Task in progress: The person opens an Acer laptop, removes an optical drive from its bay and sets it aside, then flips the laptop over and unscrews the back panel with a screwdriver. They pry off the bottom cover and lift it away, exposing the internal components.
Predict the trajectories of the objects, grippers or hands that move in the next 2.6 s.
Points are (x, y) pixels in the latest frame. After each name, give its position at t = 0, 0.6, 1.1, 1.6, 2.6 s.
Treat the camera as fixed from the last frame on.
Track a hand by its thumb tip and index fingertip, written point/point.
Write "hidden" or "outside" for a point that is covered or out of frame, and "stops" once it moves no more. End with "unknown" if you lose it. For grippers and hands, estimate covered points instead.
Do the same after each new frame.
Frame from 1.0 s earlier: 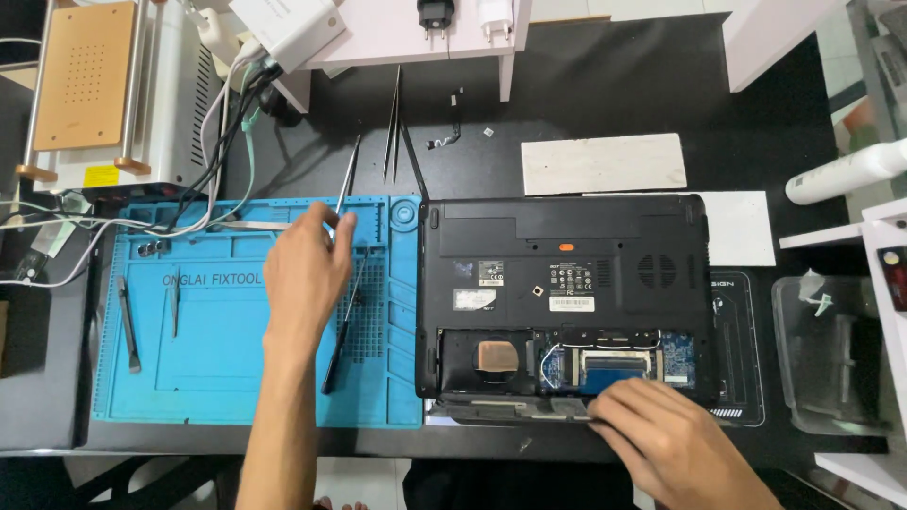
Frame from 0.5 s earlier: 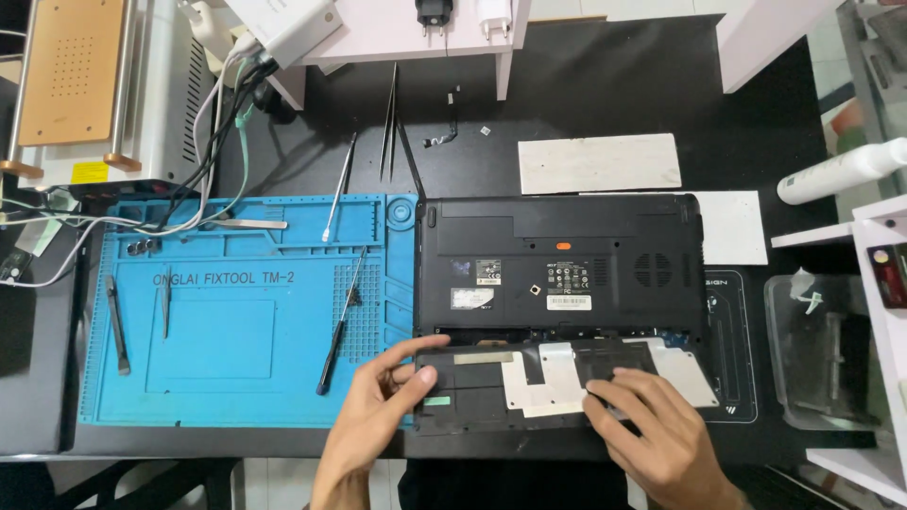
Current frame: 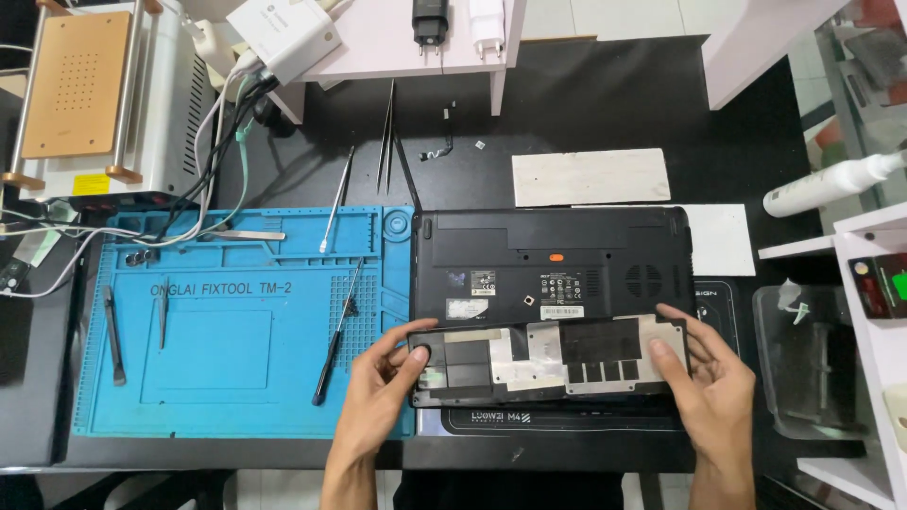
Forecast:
black laptop bottom cover with silver foil: (548, 361) (557, 287) (608, 137) (624, 121) (634, 88)
left hand: (425, 353)/(435, 327) (429, 270)/(429, 244) (498, 132)/(491, 122) (526, 131)/(515, 110) (533, 129)/(523, 109)
right hand: (656, 344)/(674, 308) (691, 291)/(695, 252) (726, 143)/(735, 119) (709, 150)/(733, 115) (721, 112)/(752, 79)

